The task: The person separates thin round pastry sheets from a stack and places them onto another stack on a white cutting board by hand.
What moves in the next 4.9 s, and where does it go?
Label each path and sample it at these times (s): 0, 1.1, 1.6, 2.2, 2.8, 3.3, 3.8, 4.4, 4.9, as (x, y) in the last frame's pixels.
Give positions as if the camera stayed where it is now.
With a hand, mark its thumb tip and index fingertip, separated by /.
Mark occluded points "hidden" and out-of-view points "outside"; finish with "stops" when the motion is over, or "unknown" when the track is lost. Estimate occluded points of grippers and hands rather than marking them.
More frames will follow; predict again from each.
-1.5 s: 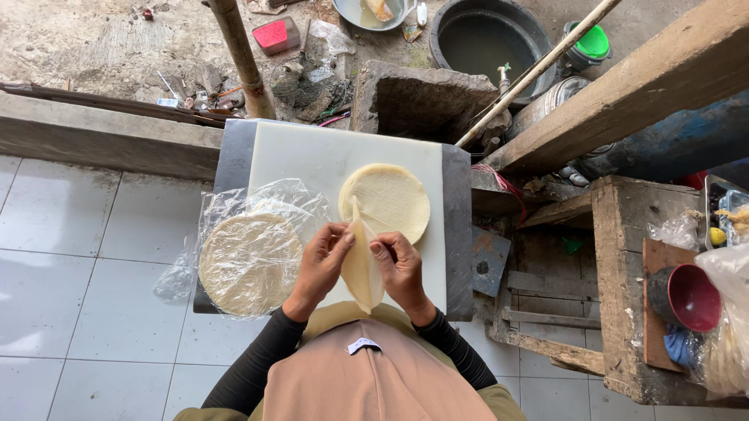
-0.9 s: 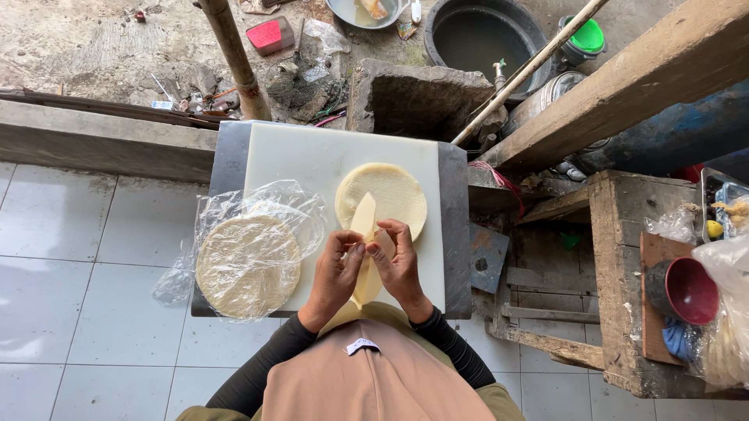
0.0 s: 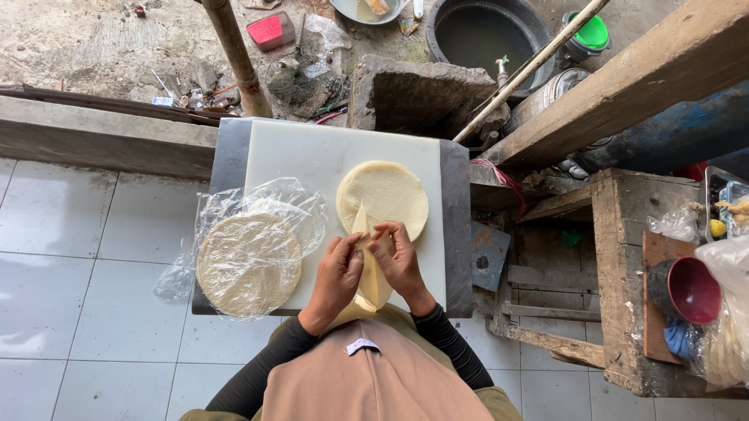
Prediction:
thin round pastry sheets, small bunch: (369, 263) (372, 263) (373, 262) (374, 260) (350, 234) (353, 229) (356, 220) (360, 236) (354, 228)
thin round pastry sheet: hidden hidden hidden hidden hidden (378, 235) (376, 231) (391, 232) (397, 239)
left hand: (357, 254)/(361, 235) (364, 260)/(368, 236) (356, 259)/(361, 233) (367, 264)/(364, 238) (358, 244)/(358, 239) (363, 249)/(362, 243) (358, 244)/(359, 240) (345, 238)/(348, 229) (348, 249)/(358, 244)
right hand: (373, 245)/(377, 232) (378, 240)/(378, 232) (378, 238)/(382, 230) (380, 233)/(382, 226) (370, 263)/(374, 241) (386, 242)/(392, 227) (369, 255)/(381, 226) (388, 240)/(397, 223) (411, 231)/(422, 217)

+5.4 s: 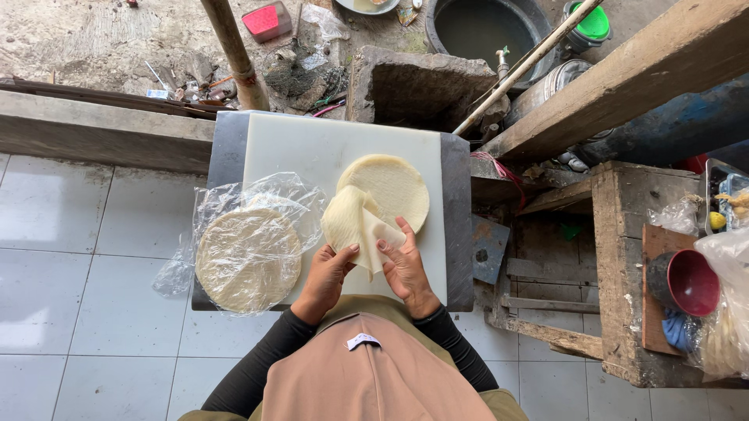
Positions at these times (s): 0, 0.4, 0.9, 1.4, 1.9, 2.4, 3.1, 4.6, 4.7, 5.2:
thin round pastry sheets, small bunch: (348, 225) (334, 226) (335, 231) (323, 255) (306, 243) (310, 223) (280, 255) (283, 258) (284, 257) (338, 242)
thin round pastry sheet: (382, 237) (373, 237) (385, 244) (391, 258) (403, 242) (384, 233) (458, 203) (380, 200) stops
left hand: (351, 245)/(357, 239) (327, 231)/(330, 219) (318, 225)/(323, 216) (301, 236)/(312, 230) (278, 240)/(285, 225) (281, 214)/(286, 209) (249, 228)/(255, 225) (245, 235)/(254, 233) (245, 233)/(257, 232) (317, 236)/(329, 233)
right hand: (382, 242)/(397, 218) (389, 238)/(393, 229) (418, 229)/(417, 227) (428, 223)/(425, 221) (439, 219)/(432, 219) (414, 224)/(408, 220) (473, 182)/(469, 183) (349, 246)/(355, 221) (351, 248)/(357, 223) (340, 271)/(341, 245)

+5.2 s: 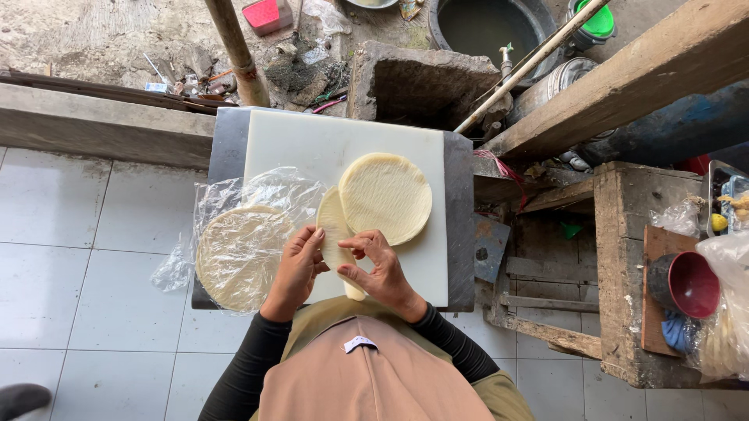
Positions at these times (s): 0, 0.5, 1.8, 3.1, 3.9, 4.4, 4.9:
thin round pastry sheets, small bunch: (338, 240) (344, 267) (347, 250) (353, 258) (337, 252) (339, 261) (317, 251)
thin round pastry sheet: hidden hidden hidden (370, 247) (389, 247) (389, 249) (397, 243)
left hand: (318, 233)/(329, 230) (308, 274)/(339, 256) (345, 260)/(349, 257) (333, 242)/(338, 240) (296, 237)/(306, 239) (324, 250)/(322, 240) (277, 235)/(281, 235)
right hand: (341, 269)/(342, 243) (374, 240)/(356, 233) (357, 266)/(364, 255) (371, 230)/(372, 227) (414, 213)/(410, 213) (405, 224)/(402, 226) (435, 222)/(432, 223)

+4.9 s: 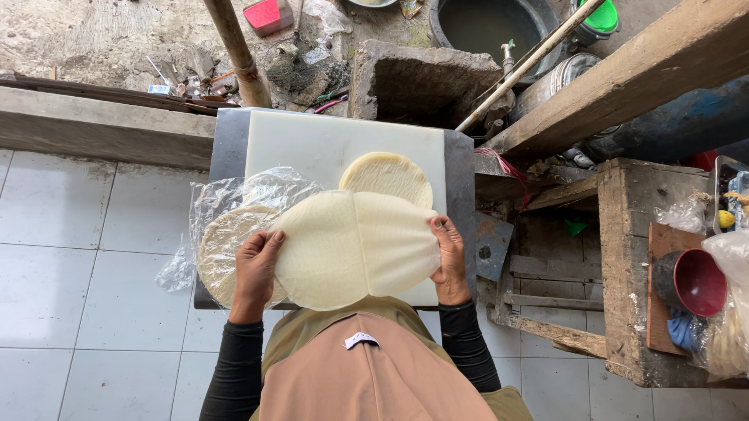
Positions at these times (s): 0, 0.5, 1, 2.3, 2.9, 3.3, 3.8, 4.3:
thin round pastry sheets, small bunch: (318, 250) (317, 254) (309, 250) (328, 239) (339, 249) (339, 250) (335, 247) (338, 243)
thin round pastry sheet: (398, 242) (410, 242) (491, 159) (385, 194) stops
left hand: (278, 234)/(282, 235) (271, 239)/(274, 242) (267, 241)/(271, 243) (313, 234)/(320, 234) (335, 248)/(340, 249) (335, 250)/(339, 249) (334, 250)/(336, 249) (342, 250)/(331, 241)
right hand: (436, 220)/(433, 222) (459, 217)/(456, 216) (460, 158)/(455, 160) (333, 264)/(330, 241) (343, 259)/(352, 248) (357, 243)/(359, 246) (345, 254)/(349, 241) (347, 251)/(345, 247)

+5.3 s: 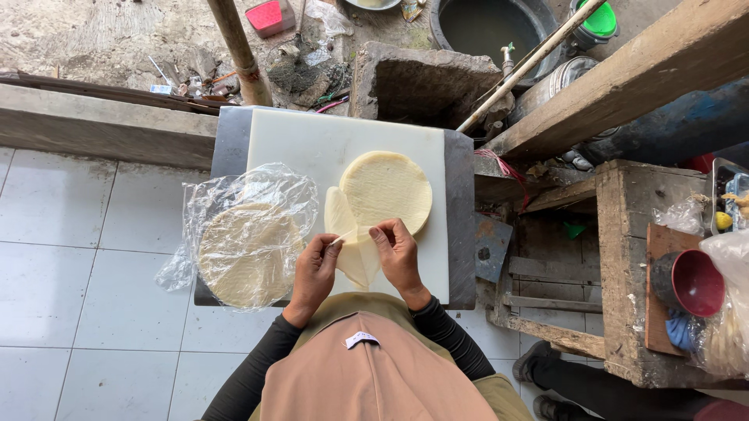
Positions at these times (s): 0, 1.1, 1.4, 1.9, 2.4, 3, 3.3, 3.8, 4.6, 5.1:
thin round pastry sheets, small bunch: (345, 236) (351, 240) (352, 255) (358, 260) (346, 247) (329, 252) (322, 252) (297, 242) (281, 248) (279, 252)
thin round pastry sheet: (367, 251) (368, 248) (375, 259) (372, 268) (373, 248) (389, 252) (391, 250) (391, 245) (383, 194) (382, 194)
left hand: (338, 244)/(338, 242) (353, 246)/(343, 252) (339, 246)/(332, 257) (359, 247)/(355, 240) (333, 231)/(335, 243) (297, 221)/(304, 232) (282, 218)/(288, 231) (247, 219)/(254, 232) (239, 234)/(249, 245) (246, 235)/(256, 245)
right hand: (371, 231)/(374, 231) (364, 242)/(370, 229) (368, 229)/(369, 231) (367, 242)/(366, 242) (382, 235)/(375, 232) (421, 220)/(411, 223) (430, 218)/(421, 222) (436, 222)/(428, 224) (368, 207)/(368, 199) (371, 221)/(364, 212)

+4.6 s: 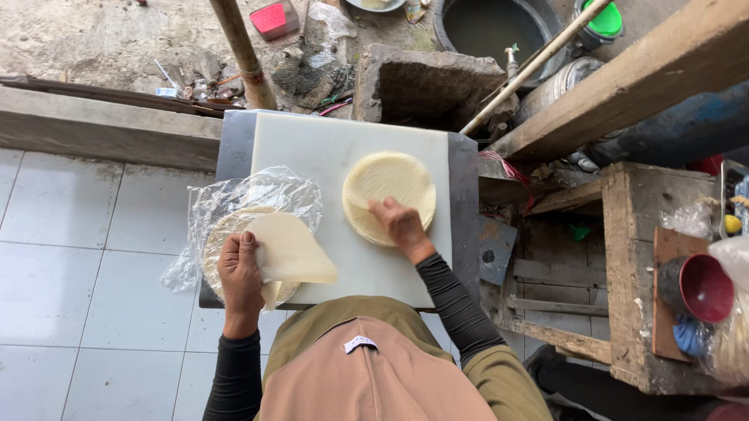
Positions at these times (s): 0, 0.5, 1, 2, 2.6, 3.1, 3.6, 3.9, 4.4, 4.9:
thin round pastry sheets, small bunch: (287, 249) (284, 253) (312, 263) (384, 236) (387, 204) stops
pastry stack in clear plastic wrap: (252, 256) (252, 256) (252, 256) (252, 256) (252, 256) (252, 256) (252, 256) (252, 256) (253, 263) (265, 268)
left hand: (245, 235)/(255, 246) (252, 236)/(262, 246) (304, 244)/(311, 252) (349, 227)/(349, 227) (353, 186)/(349, 177) (354, 183)/(350, 177) (324, 223)/(317, 214) (224, 267)/(185, 270) (243, 269)/(227, 266) (234, 282)/(232, 274)
right hand: (374, 209)/(373, 201) (376, 223)/(369, 215) (362, 237)/(372, 213) (416, 223)/(411, 224) (421, 187)/(422, 182) (422, 184)/(426, 178) (438, 200)/(446, 192) (426, 234)/(429, 229) (365, 256)/(363, 249) (310, 238)/(295, 217)

